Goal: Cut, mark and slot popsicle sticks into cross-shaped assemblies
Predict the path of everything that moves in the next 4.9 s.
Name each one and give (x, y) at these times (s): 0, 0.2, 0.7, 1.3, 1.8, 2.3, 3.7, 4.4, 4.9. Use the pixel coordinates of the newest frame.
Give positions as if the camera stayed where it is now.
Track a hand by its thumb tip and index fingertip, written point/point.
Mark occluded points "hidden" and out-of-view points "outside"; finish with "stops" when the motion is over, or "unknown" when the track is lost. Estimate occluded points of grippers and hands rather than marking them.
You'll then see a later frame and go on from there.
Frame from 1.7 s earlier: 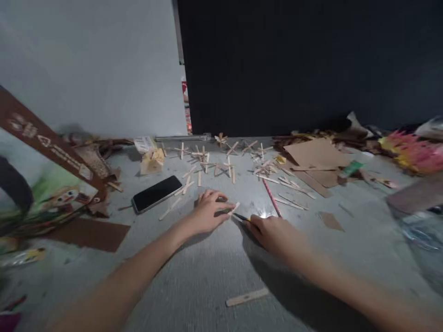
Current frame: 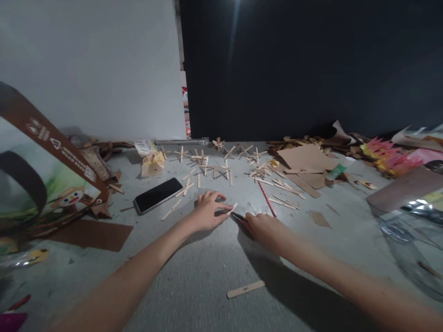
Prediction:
yellow utility knife: (244, 219) (244, 219) (243, 219) (244, 223) (251, 207) (246, 194) (240, 201) stops
wooden popsicle stick: (230, 211) (231, 212) (231, 211) (233, 214) (232, 215) (225, 211) (226, 195) (229, 197) (230, 197)
left hand: (229, 215)/(233, 210) (229, 215)/(233, 211) (229, 215)/(233, 211) (229, 216)/(234, 213) (227, 217)/(226, 222) (222, 207)/(225, 212) (229, 194)/(226, 204) (231, 197)/(229, 212) (232, 197)/(229, 213)
right hand: (245, 222)/(249, 225) (244, 221)/(249, 226) (243, 221)/(249, 226) (247, 226)/(252, 232) (250, 211)/(254, 216) (245, 197)/(241, 198) (237, 205)/(225, 198) (236, 202)/(231, 206) (237, 202)/(232, 206)

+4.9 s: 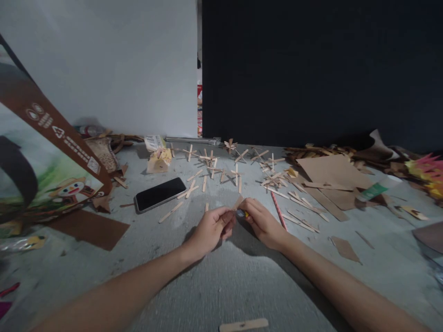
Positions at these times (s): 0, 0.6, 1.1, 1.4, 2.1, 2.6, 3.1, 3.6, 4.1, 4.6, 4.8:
left hand: (237, 209)/(232, 225) (240, 219)/(232, 227) (232, 226)/(228, 227) (235, 225)/(229, 228) (240, 223)/(231, 230) (241, 221)/(230, 230) (240, 218)/(230, 229) (236, 213)/(231, 228) stops

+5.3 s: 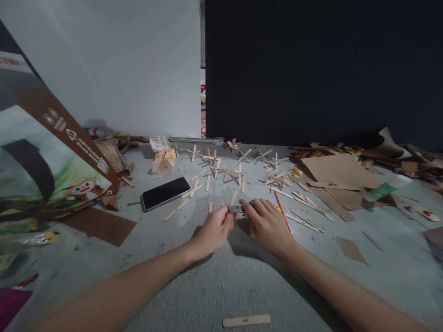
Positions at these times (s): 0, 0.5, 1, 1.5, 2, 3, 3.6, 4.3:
yellow utility knife: (242, 210) (248, 208) (248, 210) (247, 210) (247, 209) (245, 210) (246, 210) (252, 200)
right hand: (251, 215)/(236, 203) (253, 211)/(242, 207) (252, 211)/(242, 211) (252, 212)/(242, 212) (251, 211)/(241, 211) (248, 210)/(239, 212) (253, 213)/(242, 215) (252, 202)/(246, 208)

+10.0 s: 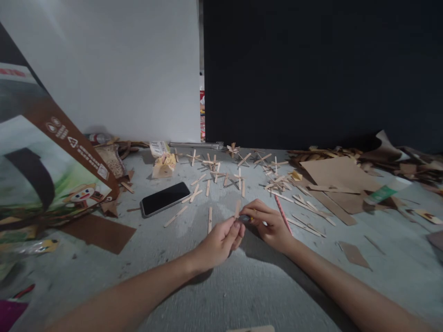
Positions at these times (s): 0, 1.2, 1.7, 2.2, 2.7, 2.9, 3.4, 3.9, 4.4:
yellow utility knife: (251, 219) (256, 223) (256, 219) (264, 226) (250, 235) (247, 238) (246, 237) stops
wooden popsicle stick: (237, 213) (230, 209) (239, 222) (237, 224) (234, 221) stops
left hand: (242, 221)/(241, 237) (238, 211)/(248, 214) (237, 221)/(237, 229) (232, 221)/(234, 225) stops
right hand: (251, 216)/(238, 217) (237, 220)/(235, 221) (248, 220)/(251, 226) (263, 232)/(258, 231) (256, 250)/(243, 226) (252, 253)/(242, 229) (252, 255)/(241, 230) (252, 260)/(239, 232) (251, 258)/(240, 229)

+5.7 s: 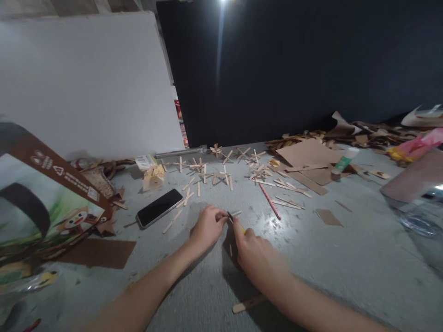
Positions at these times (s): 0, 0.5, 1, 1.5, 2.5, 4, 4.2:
yellow utility knife: (238, 226) (239, 228) (238, 226) (236, 221) (237, 219) (246, 215) (246, 215)
wooden popsicle stick: (230, 216) (230, 215) (230, 214) (223, 211) (220, 208) (232, 211) (231, 212)
left hand: (225, 218)/(228, 217) (226, 217)/(229, 218) (226, 218)/(229, 217) (223, 211)/(225, 211) (223, 201)/(221, 213) (238, 220)/(231, 232) (237, 222)/(228, 232)
right hand: (248, 244)/(234, 223) (249, 248)/(234, 226) (246, 244)/(232, 224) (243, 236)/(232, 219) (239, 224)/(239, 231) (249, 215)/(241, 219) (250, 216)/(242, 220)

